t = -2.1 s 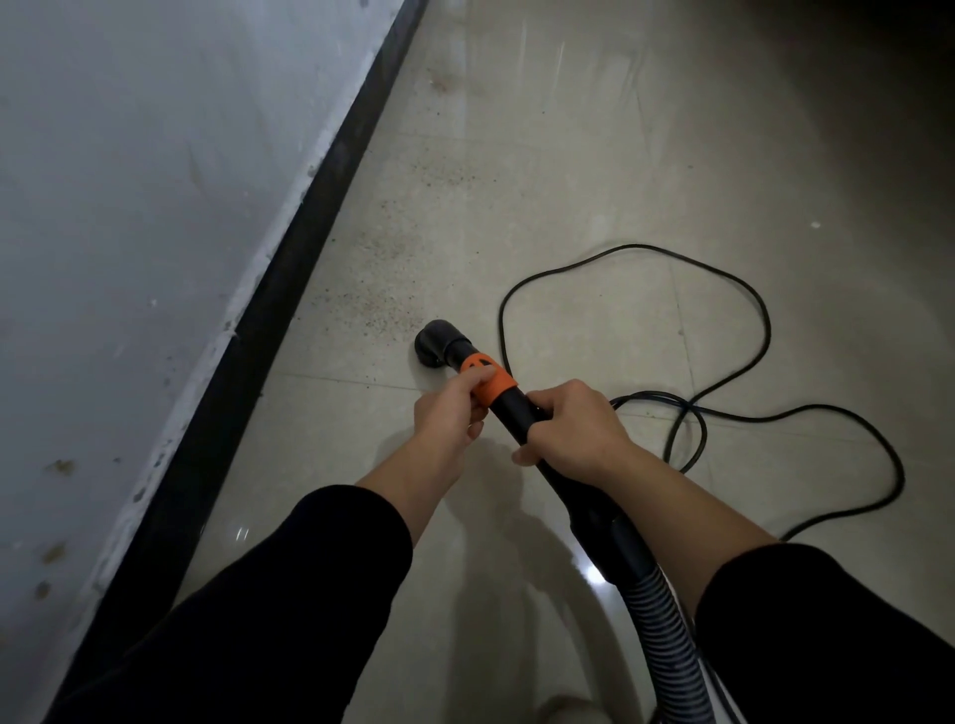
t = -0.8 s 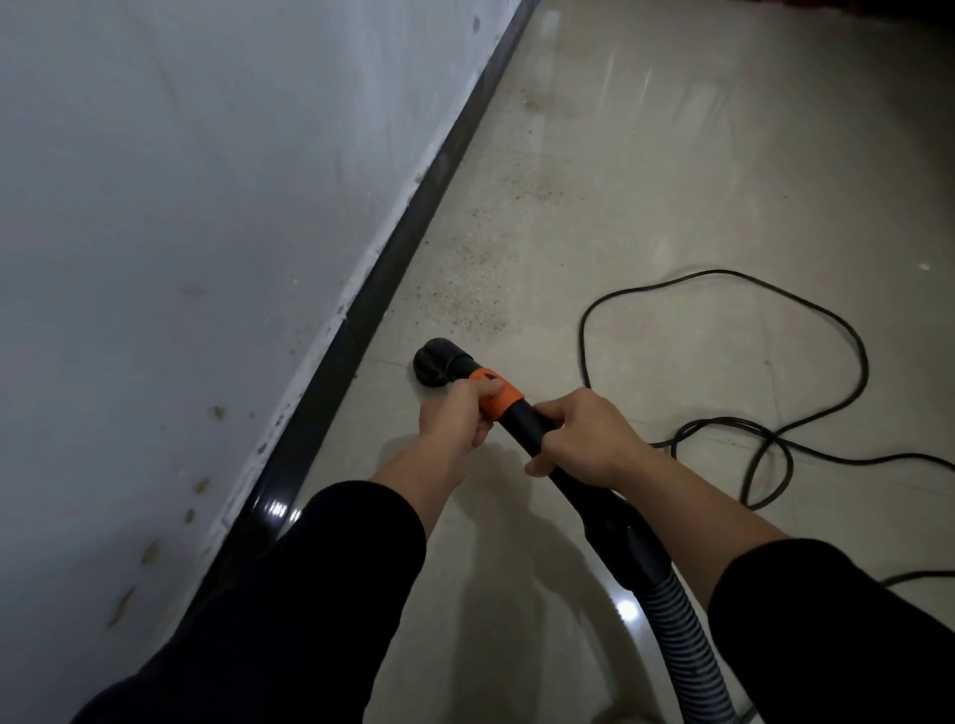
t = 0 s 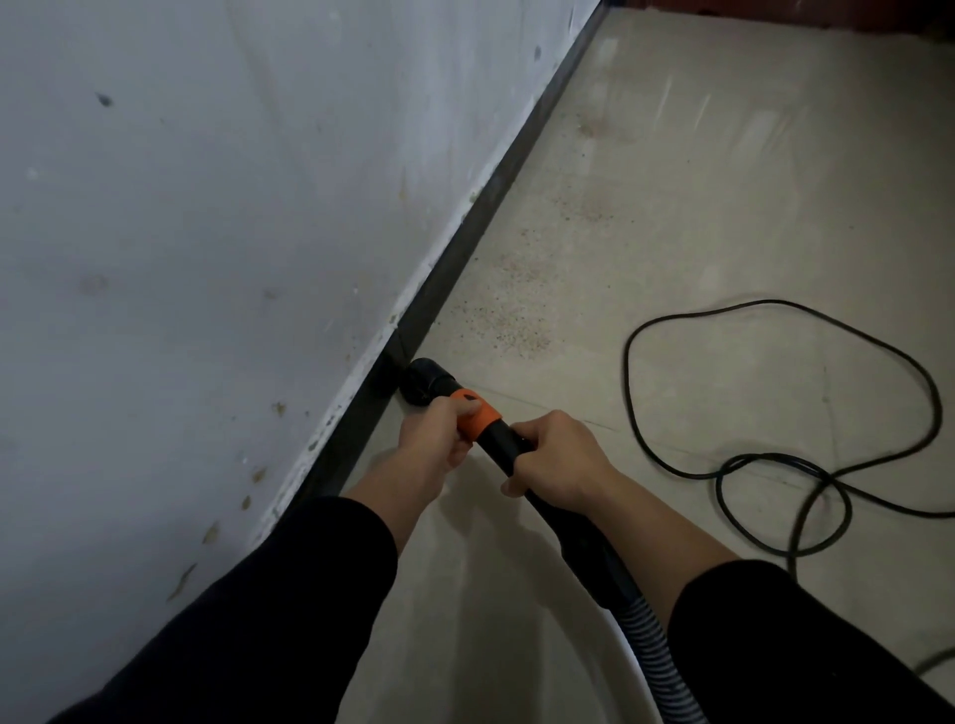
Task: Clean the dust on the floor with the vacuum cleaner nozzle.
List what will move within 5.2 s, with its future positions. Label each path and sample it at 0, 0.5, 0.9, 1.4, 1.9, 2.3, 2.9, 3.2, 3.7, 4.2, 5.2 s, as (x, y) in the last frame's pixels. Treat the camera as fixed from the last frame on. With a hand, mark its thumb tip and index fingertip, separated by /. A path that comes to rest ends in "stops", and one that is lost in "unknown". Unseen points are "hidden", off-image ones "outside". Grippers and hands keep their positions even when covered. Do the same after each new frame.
black and orange vacuum nozzle with hose: (501, 443) (497, 420) (503, 397) (525, 405) (552, 418) (582, 422) (627, 412) (652, 404) (706, 390) (678, 364) (674, 321)
left hand: (478, 408)/(470, 417) (471, 390)/(465, 395) (481, 366)/(477, 370) (498, 374)/(495, 377) (524, 385)/(520, 389) (556, 386)/(551, 392) (606, 373)/(598, 382) (631, 364)/(619, 376) (680, 354)/(675, 366) (652, 330)/(647, 342) (657, 286)/(645, 307)
right hand: (507, 486)/(504, 465) (508, 451)/(501, 437) (516, 424)/(517, 413) (540, 429)/(542, 421) (570, 447)/(574, 438) (598, 451)/(598, 440) (635, 439)/(631, 423) (658, 429)/(657, 418) (717, 418)/(707, 402) (680, 392)/(674, 372) (663, 338)/(666, 323)

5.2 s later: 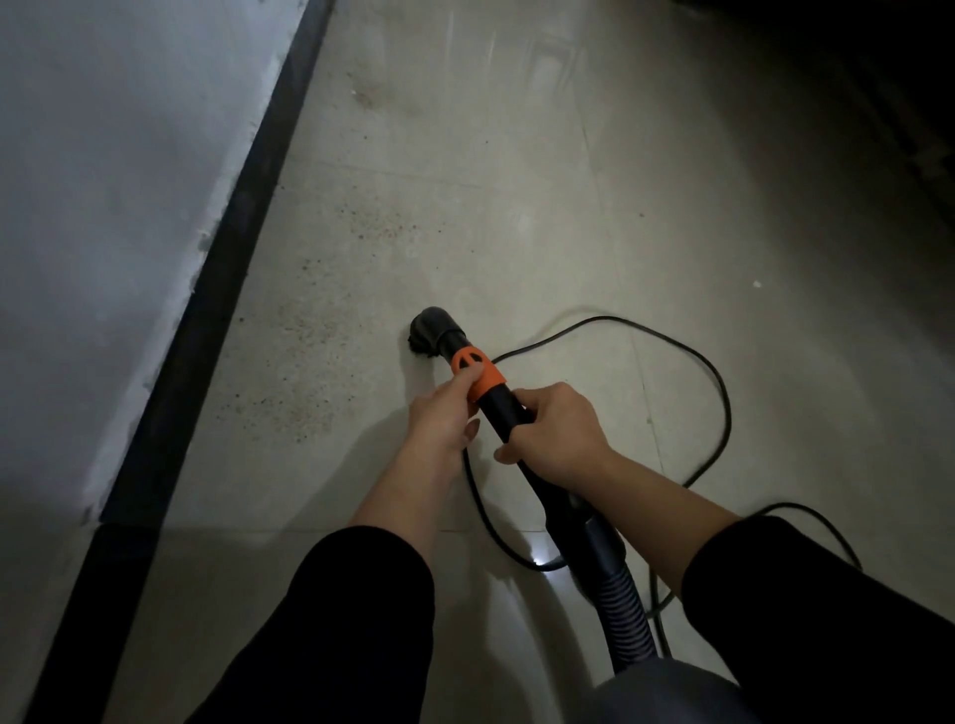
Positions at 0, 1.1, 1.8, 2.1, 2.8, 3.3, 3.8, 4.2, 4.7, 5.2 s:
black and orange vacuum nozzle with hose: (506, 411) (481, 442) (484, 460) (467, 463) (410, 467) (364, 472) (353, 464) (349, 456) (379, 451) (415, 448)
left hand: (479, 365)/(470, 379) (448, 396)/(448, 413) (439, 418)/(440, 434) (421, 424)/(421, 440) (360, 431)/(362, 448) (311, 438)/(318, 455) (299, 430)/(312, 442) (293, 420)/(315, 433) (327, 413)/(344, 429) (364, 407)/(377, 423)
right hand: (498, 449)/(497, 421) (487, 490)/(487, 467) (504, 510)/(484, 477) (487, 511)/(461, 474) (426, 515)/(397, 473) (382, 517)/(357, 479) (373, 498)/(357, 471) (371, 481)/(361, 464) (398, 479)/(392, 462) (437, 482)/(430, 466)

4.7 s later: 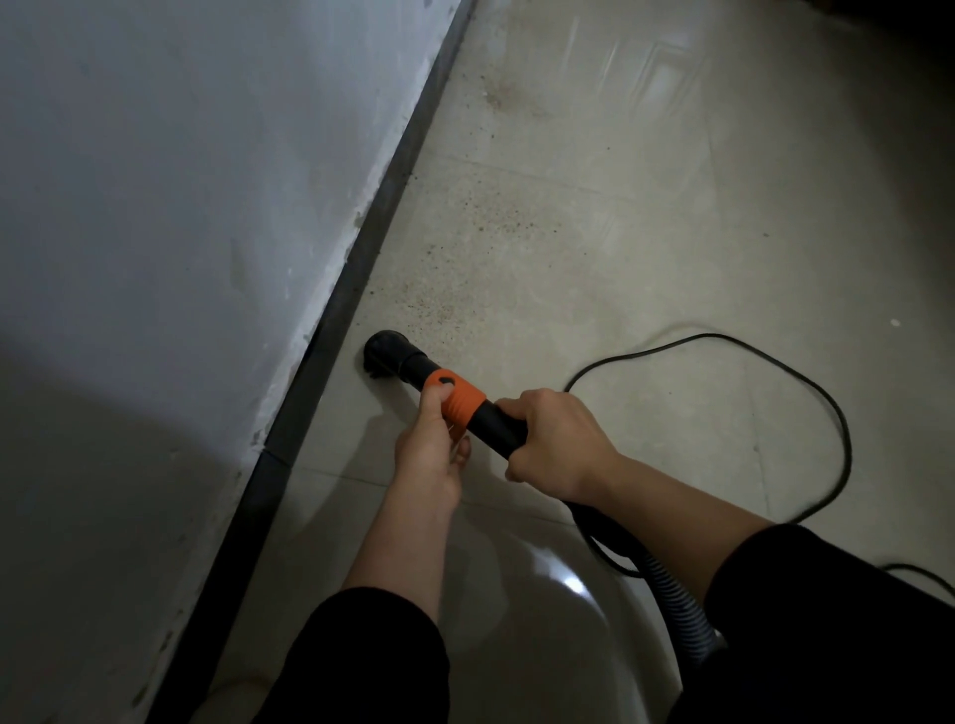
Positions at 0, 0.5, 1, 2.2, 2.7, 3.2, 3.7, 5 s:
black and orange vacuum nozzle with hose: (495, 428) (530, 432) (564, 434) (604, 411) (601, 390) (587, 366) (569, 358) (542, 399)
left hand: (451, 386)/(460, 404) (485, 386)/(490, 404) (521, 387)/(521, 406) (575, 362)/(574, 388) (578, 342)/(569, 364) (563, 322)/(555, 339) (543, 316)/(536, 332) (503, 353)/(498, 376)
right hand: (515, 457)/(511, 440) (553, 466)/(549, 450) (591, 474)/(576, 454) (617, 448)/(612, 429) (606, 425)/(606, 411) (590, 402)/(594, 388) (573, 391)/(568, 367) (546, 440)/(547, 417)

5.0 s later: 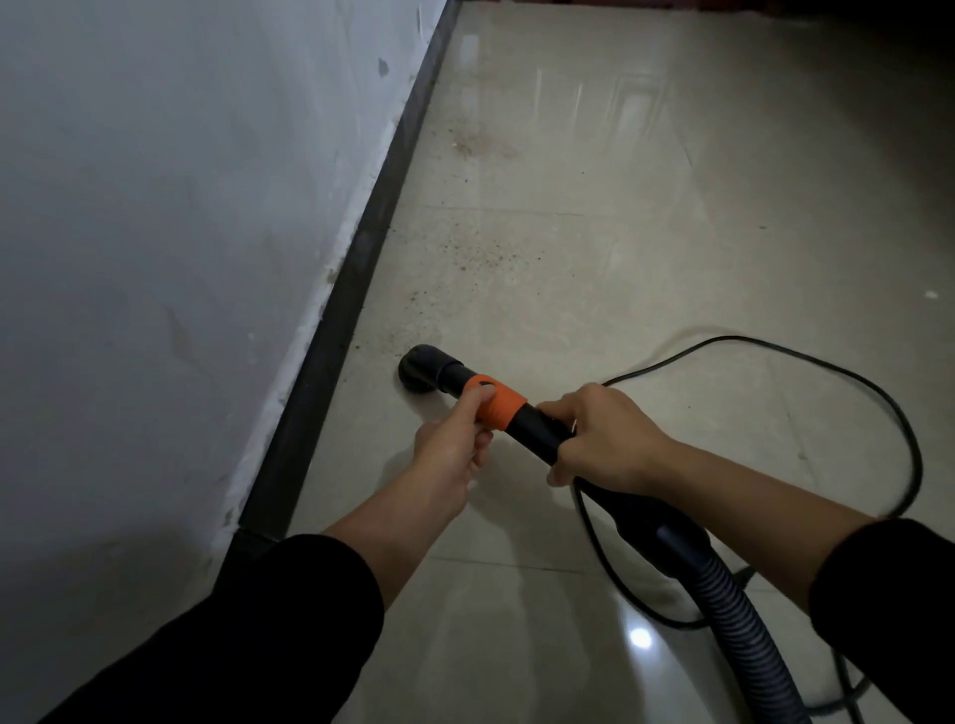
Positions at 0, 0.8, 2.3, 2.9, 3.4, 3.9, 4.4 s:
black and orange vacuum nozzle with hose: (539, 431) (471, 435) (479, 405) (509, 415) (471, 424) (472, 383) (496, 357)
left hand: (491, 387)/(489, 413) (422, 396)/(427, 422) (442, 366)/(450, 371) (473, 373)/(478, 382) (433, 383)/(440, 392) (436, 344)/(439, 358) (462, 317)/(464, 342)
right hand: (549, 478)/(545, 451) (481, 477)/(470, 446) (493, 429)/(499, 418) (528, 443)/(531, 433) (489, 454)/(489, 439) (481, 411)/(477, 396) (497, 388)/(486, 365)

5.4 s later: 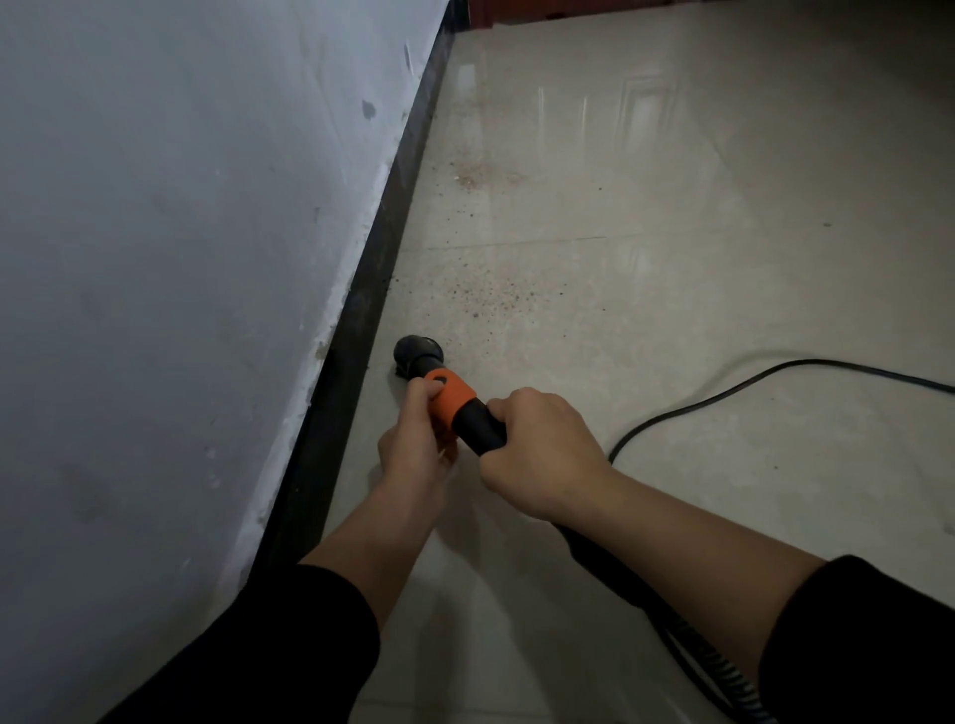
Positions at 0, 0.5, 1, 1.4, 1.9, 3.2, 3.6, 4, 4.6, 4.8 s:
black and orange vacuum nozzle with hose: (479, 425) (547, 428) (576, 445) (640, 457) (719, 475) (723, 339) (676, 318) (670, 307) (641, 335) (625, 347)
left hand: (442, 388)/(449, 397) (507, 383)/(510, 398) (534, 393)/(536, 412) (596, 397)/(596, 416) (671, 408)/(670, 431) (675, 294)/(669, 324) (638, 275)/(622, 311) (627, 271)/(624, 296) (597, 290)/(597, 321) (579, 301)/(582, 332)
right hand: (498, 460)/(496, 450) (558, 469)/(555, 458) (584, 493)/(585, 476) (653, 509)/(657, 493) (732, 539)/(737, 519) (737, 374)/(725, 352) (684, 346)/(677, 327) (677, 340)/(656, 313) (650, 376)/(623, 339) (637, 389)/(606, 352)

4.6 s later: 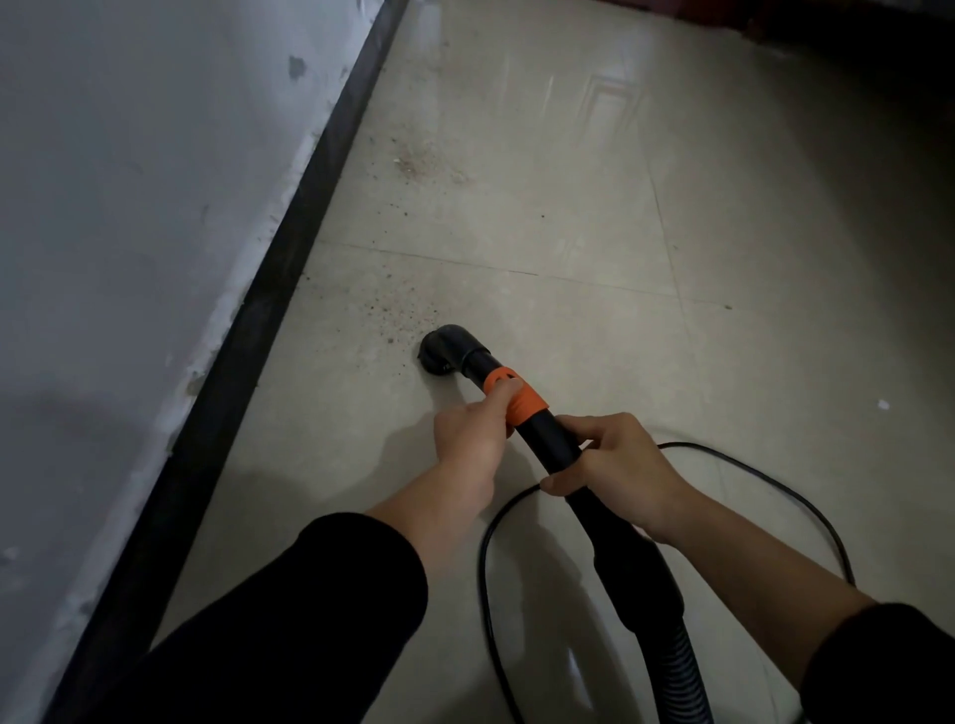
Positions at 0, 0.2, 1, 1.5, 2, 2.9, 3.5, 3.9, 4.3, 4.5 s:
black and orange vacuum nozzle with hose: (548, 439) (530, 450) (424, 450) (382, 455) (378, 439) (434, 421) (485, 417) (514, 413) (550, 409) (557, 394)
left hand: (515, 377)/(509, 410) (496, 387)/(493, 421) (386, 391)/(387, 419) (341, 398)/(342, 426) (335, 383)/(339, 408) (399, 362)/(400, 383) (453, 357)/(454, 383) (484, 356)/(482, 376) (525, 353)/(518, 371) (534, 340)/(528, 360)
right hand: (547, 488)/(530, 441) (532, 501)/(511, 452) (424, 501)/(409, 458) (387, 506)/(369, 468) (375, 484)/(362, 446) (436, 455)/(435, 434) (485, 452)/(482, 431) (512, 449)/(511, 425) (544, 446)/(544, 424) (549, 432)/(548, 406)

